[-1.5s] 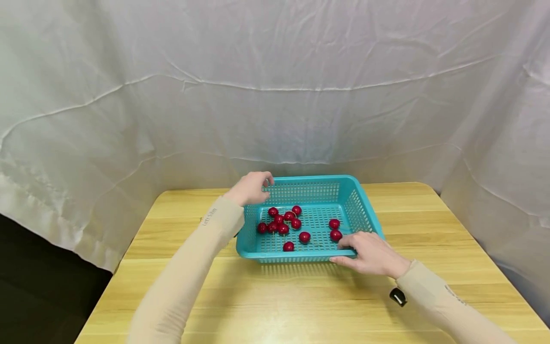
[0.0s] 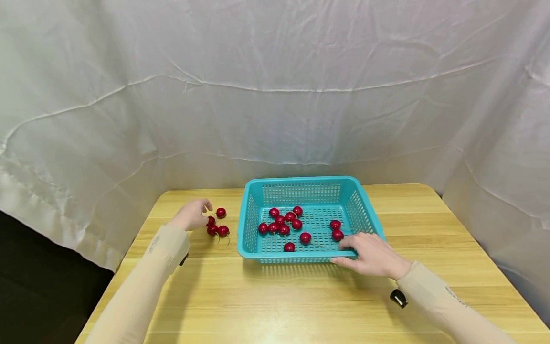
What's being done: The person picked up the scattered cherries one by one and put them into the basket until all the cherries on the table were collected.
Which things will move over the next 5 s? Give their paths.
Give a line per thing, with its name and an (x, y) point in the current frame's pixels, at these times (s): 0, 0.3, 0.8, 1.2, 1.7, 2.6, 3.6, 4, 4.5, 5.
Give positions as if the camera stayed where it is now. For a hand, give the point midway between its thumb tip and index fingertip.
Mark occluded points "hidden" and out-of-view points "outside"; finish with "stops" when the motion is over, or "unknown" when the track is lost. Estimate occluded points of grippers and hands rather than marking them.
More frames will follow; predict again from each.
left hand: (210, 215) (210, 220) (212, 221) (216, 224) (217, 230) (215, 235) (213, 242) (211, 243) (208, 242) (206, 234)

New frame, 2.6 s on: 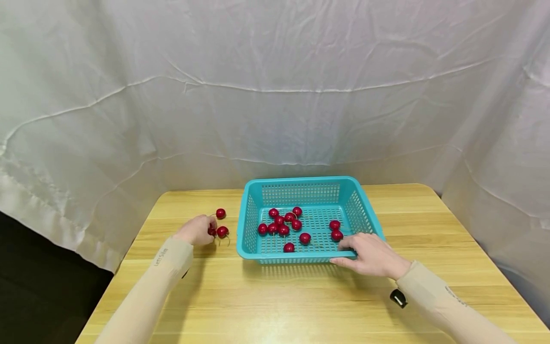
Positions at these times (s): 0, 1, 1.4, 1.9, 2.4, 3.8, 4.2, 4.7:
red cherry: (211, 230) (212, 235) (210, 235) (206, 234) (204, 226) (256, 187) (271, 188) (285, 195)
left hand: (215, 235) (213, 243) (211, 244) (208, 242) (206, 234) (260, 193) (276, 194) (288, 200)

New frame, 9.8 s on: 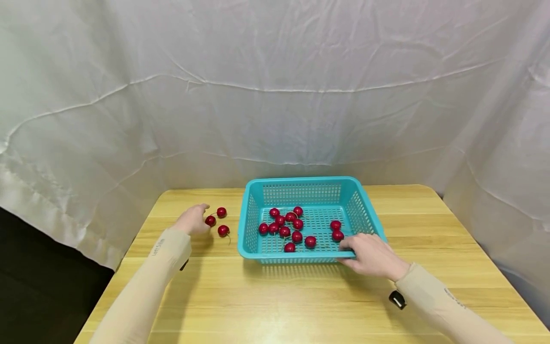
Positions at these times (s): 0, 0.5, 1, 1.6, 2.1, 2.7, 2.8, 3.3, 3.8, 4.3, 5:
red cherry: (211, 221) (211, 221) (211, 221) (212, 221) (211, 223) (209, 226) (209, 227) (205, 223) (209, 211) (226, 193) (260, 188)
left hand: (209, 216) (210, 218) (214, 220) (217, 224) (214, 230) (210, 236) (209, 237) (205, 232) (207, 220) (225, 202) (259, 195)

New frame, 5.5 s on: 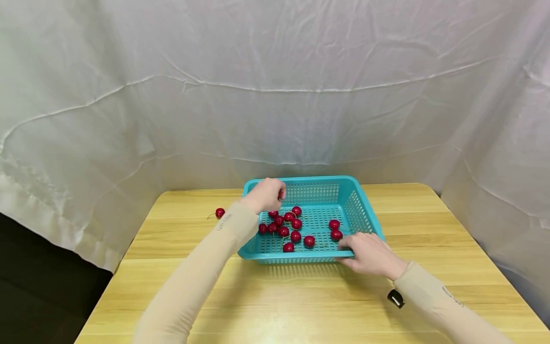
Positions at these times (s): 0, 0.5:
red cherry: (280, 193) (300, 202)
left hand: (279, 201) (299, 208)

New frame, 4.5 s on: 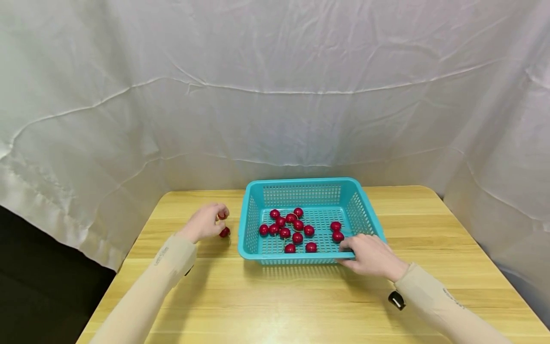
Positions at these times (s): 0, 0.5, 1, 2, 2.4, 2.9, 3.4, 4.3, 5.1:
red cherry: (224, 232) (224, 232) (224, 232) (227, 232) (226, 235) (227, 237) (225, 237) (218, 221) (237, 191)
left hand: (228, 220) (229, 230) (228, 231) (231, 235) (230, 239) (226, 243) (222, 245) (218, 229) (241, 196)

